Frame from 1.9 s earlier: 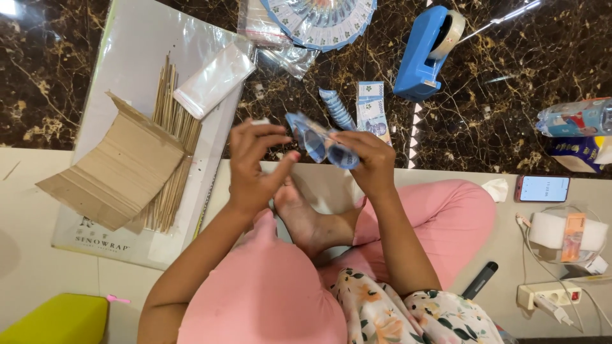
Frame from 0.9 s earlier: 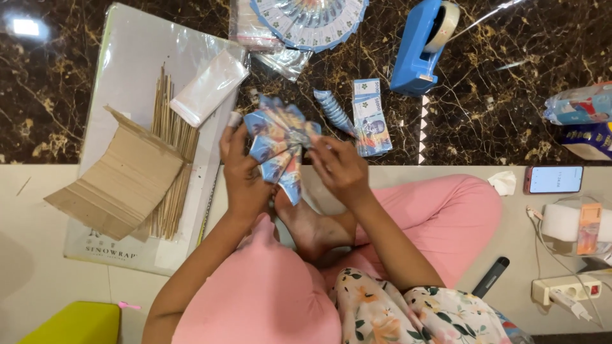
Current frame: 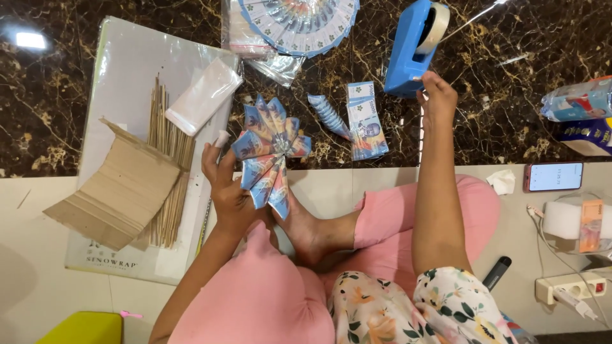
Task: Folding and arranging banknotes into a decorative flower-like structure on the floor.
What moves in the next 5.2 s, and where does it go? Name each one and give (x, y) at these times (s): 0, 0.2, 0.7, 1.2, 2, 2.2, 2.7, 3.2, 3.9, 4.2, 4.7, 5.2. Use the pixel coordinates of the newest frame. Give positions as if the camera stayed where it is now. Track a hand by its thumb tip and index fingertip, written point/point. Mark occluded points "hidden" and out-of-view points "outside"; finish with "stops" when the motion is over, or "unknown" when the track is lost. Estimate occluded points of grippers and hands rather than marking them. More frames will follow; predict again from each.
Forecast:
fan of banknote cones: (271, 153) (269, 155) (258, 160) (245, 173) (254, 182) (257, 180) (259, 179) (257, 183) (273, 159) (273, 149) (267, 137) (274, 136)
left hand: (274, 171)/(265, 164) (276, 171)/(266, 164) (276, 173)/(264, 163) (250, 176)/(261, 171) (279, 196)/(275, 191) (281, 198)/(276, 192) (275, 197)/(269, 195) (251, 180)/(268, 175) (246, 150)/(252, 157) (242, 133)/(249, 138) (252, 136)/(243, 127) (317, 173)/(314, 164)
right hand: (427, 74)/(428, 74) (429, 80)/(425, 85) (417, 86)/(420, 89) (368, 118)/(365, 114) (285, 185)/(290, 139) (285, 183)/(289, 141) (280, 182)/(286, 144) (278, 190)/(292, 143) (337, 142)/(340, 130) (326, 134)/(330, 121) (326, 148)/(331, 127) (323, 174)/(331, 155)

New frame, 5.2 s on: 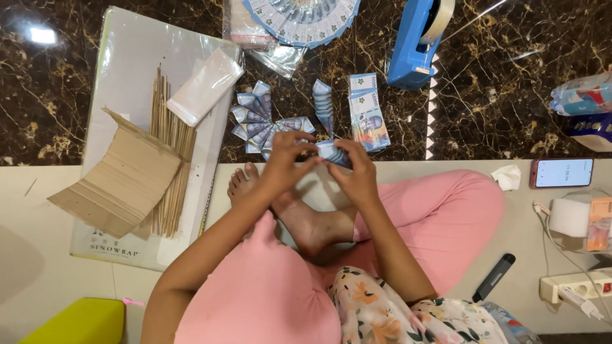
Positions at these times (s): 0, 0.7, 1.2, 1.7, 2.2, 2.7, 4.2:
rolled blue banknote cone: (330, 151) (323, 160) (306, 142) (346, 117) (327, 118) (324, 116) (315, 128)
rolled blue banknote cone: hidden hidden (281, 140) (312, 134) (308, 140) (305, 137) (320, 153)
left hand: (320, 162)/(318, 153) (323, 171)/(315, 161) (301, 153)/(279, 144) (317, 147)/(298, 145) (329, 147)/(321, 146) (327, 147)/(317, 142) (305, 151)/(310, 142)
right hand: (327, 163)/(336, 144) (324, 171)/(324, 154) (330, 153)/(339, 115) (367, 135)/(369, 117) (346, 142)/(350, 127) (341, 144)/(346, 129) (346, 150)/(344, 140)

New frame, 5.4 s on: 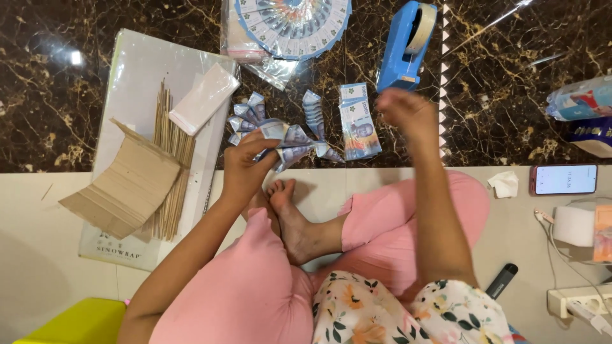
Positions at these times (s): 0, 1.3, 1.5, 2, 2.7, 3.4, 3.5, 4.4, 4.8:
left hand: (277, 153)/(279, 145) (280, 152)/(281, 145) (281, 152)/(282, 145) (281, 149)/(283, 144) (278, 148)/(285, 148) (287, 152)/(294, 155) (289, 152)/(294, 155) (277, 151)/(278, 146) (276, 150)/(275, 144)
right hand: (384, 102)/(385, 95) (408, 86)/(407, 88) (406, 86)/(407, 89) (396, 103)/(395, 99) (317, 143)/(326, 110) (316, 142)/(313, 135) (315, 144)/(312, 137) (306, 152)/(309, 133) (308, 151)/(313, 126)

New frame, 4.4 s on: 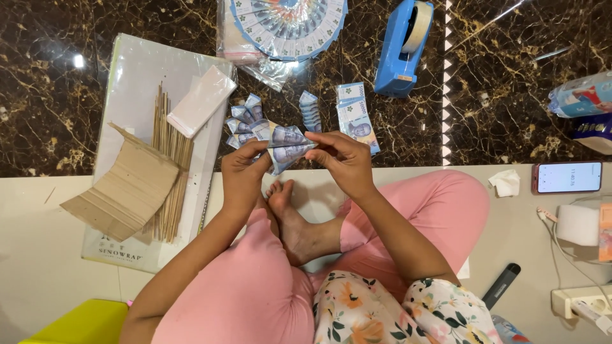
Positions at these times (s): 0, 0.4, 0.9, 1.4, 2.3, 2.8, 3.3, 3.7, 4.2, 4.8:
rolled blue banknote cone: (284, 135) (284, 134) (287, 142) (303, 151) (288, 162) (286, 162) (284, 160) (284, 160) (280, 158) (278, 159)
rolled blue banknote cone: (287, 157) (287, 156) (285, 157) (302, 130) (289, 138) (287, 138) (285, 135) (284, 136) (278, 134) (277, 136)
left hand: (277, 154)/(277, 149) (276, 152)/(275, 147) (281, 152)/(284, 150) (284, 158)/(287, 126) (295, 154)/(297, 141) (294, 155)/(291, 145) (294, 156)/(287, 140) (294, 156)/(287, 142) (289, 155)/(281, 141) (289, 156)/(281, 141)
right hand: (306, 154)/(308, 135) (308, 153)/(311, 128) (316, 148)/(308, 148) (331, 138)/(330, 126) (318, 147)/(315, 143) (318, 145)/(313, 143) (316, 144)/(311, 140) (314, 144)/(309, 139) (427, 74)/(432, 70) (422, 67)/(421, 69)

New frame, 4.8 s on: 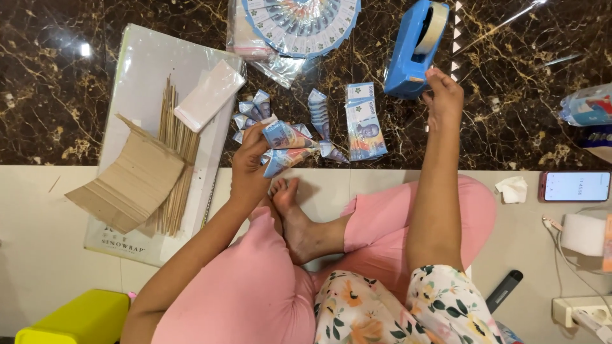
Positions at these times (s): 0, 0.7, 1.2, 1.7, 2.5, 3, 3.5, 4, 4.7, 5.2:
fan of banknote cones: (253, 112) (253, 112) (253, 112) (253, 112) (253, 112) (253, 112) (253, 112) (253, 112) (273, 141) (267, 126)
rolled blue banknote cone: (285, 160) (287, 162) (286, 165) (294, 168) (301, 180) (288, 168) (283, 165) (280, 154) (307, 114) (297, 115)
rolled blue banknote cone: (285, 136) (286, 137) (285, 140) (294, 147) (298, 160) (287, 143) (281, 138) (283, 140) (292, 114) (283, 116)
left hand: (297, 156)/(289, 142) (296, 155)/(290, 139) (291, 153)/(287, 139) (282, 155)/(289, 157) (296, 163)/(307, 170) (291, 157)/(290, 153) (291, 159)/(285, 145) (278, 162)/(284, 151) (277, 124)/(274, 102) (273, 118)/(266, 118)
right hand: (431, 71)/(430, 72) (415, 86)/(417, 88) (366, 118)/(367, 110) (322, 150)/(335, 108) (321, 151)/(324, 121) (313, 152)/(314, 132) (305, 160)/(310, 137) (294, 163)/(290, 150) (301, 126)/(309, 107) (296, 129)/(299, 119)

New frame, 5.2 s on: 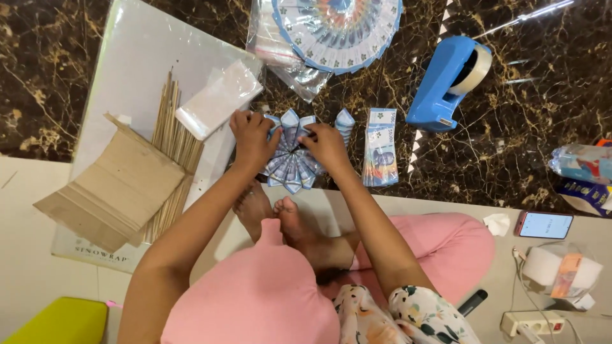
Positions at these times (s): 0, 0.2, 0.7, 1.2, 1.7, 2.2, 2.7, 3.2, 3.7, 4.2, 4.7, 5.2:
fan of banknote cones: (290, 158) (285, 158) (284, 157) (309, 164) (306, 163) (306, 164) (310, 162) (309, 162) (302, 154) (302, 154) (302, 154) (297, 158)
rolled blue banknote cone: (306, 128) (301, 126) (294, 125) (320, 133) (319, 129) (318, 129) stops
rolled blue banknote cone: (290, 126) (285, 125) (278, 123) (301, 138) (295, 131) (295, 130) (290, 135) stops
left hand: (280, 129)/(272, 128) (281, 128)/(279, 115) (281, 130)/(273, 125) (287, 156)/(288, 153) (278, 159)/(282, 145) (282, 151)/(283, 148) (280, 150)/(282, 150) (277, 151)/(279, 150) (270, 152)/(269, 153) stops
right hand: (302, 141)/(305, 130) (301, 139)/(302, 127) (301, 169)/(305, 147) (326, 152)/(322, 137) (304, 148)/(297, 134) (307, 148)/(298, 135) (350, 136)/(355, 123) (452, 110)/(451, 107) (458, 105)/(454, 107) (448, 113)/(443, 117) (444, 122)/(441, 124) (304, 164)/(318, 145)

